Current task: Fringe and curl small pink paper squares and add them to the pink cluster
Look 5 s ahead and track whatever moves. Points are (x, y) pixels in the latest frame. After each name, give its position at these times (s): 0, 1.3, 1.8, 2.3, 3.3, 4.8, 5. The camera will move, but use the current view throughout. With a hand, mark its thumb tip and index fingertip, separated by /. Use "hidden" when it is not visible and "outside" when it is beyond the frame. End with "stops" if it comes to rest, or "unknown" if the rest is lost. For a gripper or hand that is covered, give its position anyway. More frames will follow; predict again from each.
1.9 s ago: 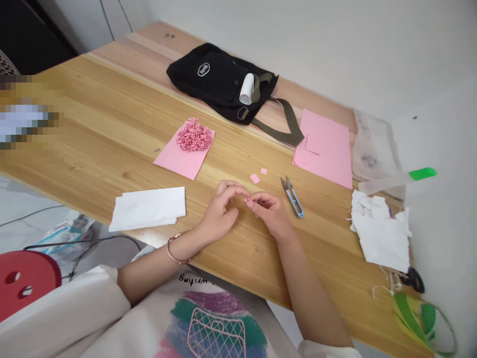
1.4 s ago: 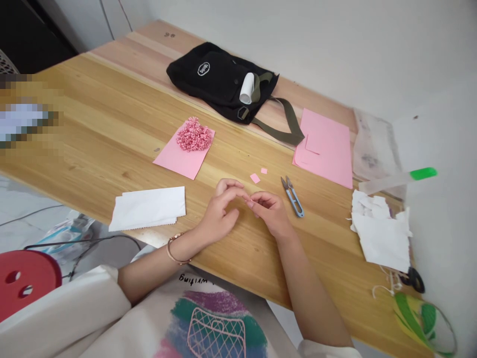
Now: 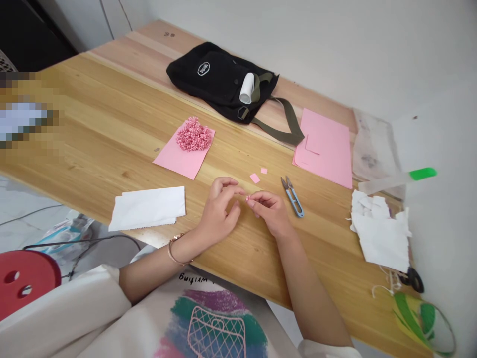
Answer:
left hand: (236, 202)/(244, 195) (237, 211)/(249, 215) (247, 200)/(246, 197) (249, 199)/(244, 198) (252, 206)/(241, 204) (249, 200)/(244, 199) (244, 196)/(242, 194)

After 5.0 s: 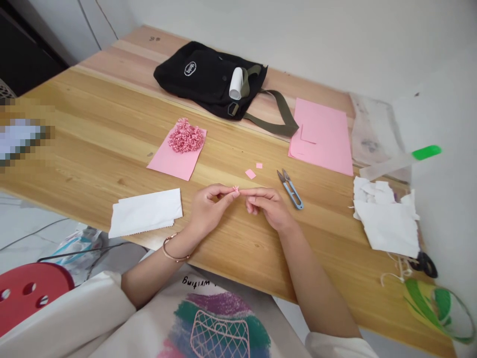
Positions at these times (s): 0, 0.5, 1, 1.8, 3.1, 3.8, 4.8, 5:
curled pink paper piece: (236, 189) (231, 178) (178, 141) (165, 131) (176, 139) (176, 141) (181, 145) (180, 144)
left hand: (239, 193)/(238, 191) (229, 177)/(232, 184) (177, 139)/(178, 150) (165, 130)/(162, 130) (175, 142)/(179, 142) (173, 142)/(176, 141) (179, 146)/(179, 146) (178, 145)/(179, 146)
right hand: (249, 200)/(238, 195) (255, 194)/(248, 193) (263, 182)/(255, 183) (264, 176)/(254, 180) (254, 182)/(248, 183) stops

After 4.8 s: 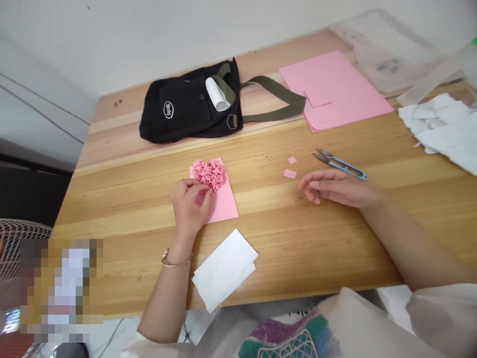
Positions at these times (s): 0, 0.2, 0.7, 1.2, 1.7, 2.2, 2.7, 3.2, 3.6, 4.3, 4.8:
blue thread snips: (341, 165) (341, 165) (341, 165) (341, 165) (341, 165) (341, 165) (341, 165) (341, 165) (323, 160) (318, 171) (319, 170)
left hand: (210, 190)/(209, 189) (209, 190)/(209, 189) (202, 188)/(201, 188) (208, 187)/(207, 188) (207, 187)/(205, 187) (204, 186)/(201, 186) (182, 187)/(184, 178) (296, 237)/(299, 220) (312, 208)/(308, 197) (299, 171)/(290, 159) (292, 178)/(292, 172)
right hand: (309, 185)/(300, 190) (309, 186)/(300, 190) (308, 186)/(300, 191) (308, 185)/(300, 191) (308, 185)/(301, 191) (309, 187)/(300, 191) (305, 187)/(299, 191) (299, 177)/(292, 173) (324, 167)/(319, 158) (336, 176)/(326, 168) (335, 178)/(324, 171)

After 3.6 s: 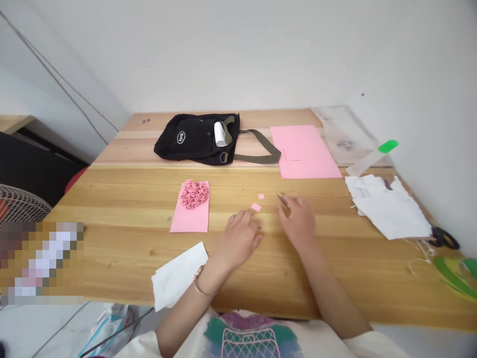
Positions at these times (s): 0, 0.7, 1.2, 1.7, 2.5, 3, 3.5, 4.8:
blue thread snips: (284, 201) (282, 209) (282, 208) (280, 206) (276, 210) (275, 211) (272, 206) (268, 224)
small pink paper piece: (256, 207) (256, 207) (259, 207) (259, 207) (264, 219) (262, 224) (258, 216) (255, 215)
left hand: (260, 236)/(261, 227) (261, 206)/(258, 195) (256, 210)/(258, 205) (261, 207)/(259, 208) (268, 224)/(266, 226) (269, 230)/(263, 221) (260, 214)/(258, 219) (260, 216)/(260, 217)
right hand: (280, 206)/(279, 199) (290, 216)/(285, 208) (288, 217)/(282, 210) (279, 215)/(276, 212) (262, 218)/(264, 217) (263, 219)/(265, 222) (267, 210)/(265, 215) (263, 216)/(257, 226)

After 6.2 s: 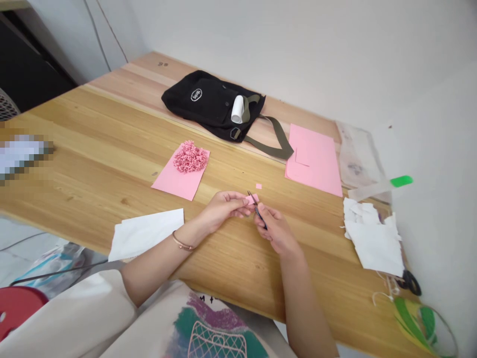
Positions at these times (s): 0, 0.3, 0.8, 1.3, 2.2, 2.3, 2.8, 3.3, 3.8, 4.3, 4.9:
blue thread snips: (257, 211) (257, 211) (256, 211) (256, 210) (256, 210) (256, 209) (279, 200) (278, 192) (268, 194) (266, 195) (266, 200)
small pink paper piece: (251, 201) (251, 201) (251, 201) (250, 201) (249, 202) (249, 202) (249, 183) stops
left hand: (252, 202)/(252, 202) (253, 202)/(252, 202) (253, 202)/(253, 203) (252, 202)/(252, 205) (253, 204)/(253, 205) (253, 204)/(252, 205) (253, 187)/(253, 185) (246, 199)/(250, 193) (243, 202)/(249, 194) (243, 200)/(249, 195) (249, 198)/(247, 195)
right hand: (258, 203)/(250, 213) (259, 203)/(250, 214) (257, 203)/(251, 214) (256, 203)/(250, 214) (255, 203)/(251, 215) (256, 204)/(252, 215) (283, 193)/(272, 202) (283, 193)/(269, 202) (272, 195)/(258, 199) (267, 196)/(255, 199) (272, 194)/(257, 198)

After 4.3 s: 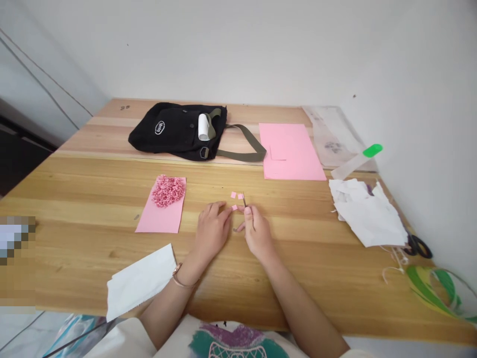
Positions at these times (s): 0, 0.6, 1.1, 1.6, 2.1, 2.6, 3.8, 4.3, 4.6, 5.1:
blue thread snips: (246, 206) (248, 211) (252, 213) (252, 217) (249, 219) (247, 215) (245, 227) (240, 238) (239, 239) (234, 234)
small pink paper square: (235, 208) (234, 208) (228, 213) (221, 217) (227, 225) (232, 231) (218, 218) (223, 224) (222, 228) (223, 230)
left hand: (228, 217)/(233, 209) (233, 213)/(232, 209) (231, 210)/(233, 211) (222, 217)/(223, 219) (227, 226)/(231, 220) (234, 230)/(234, 228) (218, 217)/(218, 222) (222, 224)/(223, 227) (222, 226)/(221, 230) (222, 231)/(218, 233)
right hand: (246, 208)/(238, 212) (250, 204)/(240, 210) (255, 201)/(246, 208) (253, 205)/(247, 210) (250, 206)/(243, 213) (232, 228)/(237, 216) (240, 216)/(233, 223) (233, 228)/(229, 237) (231, 232)/(227, 238) (231, 239)/(223, 236)

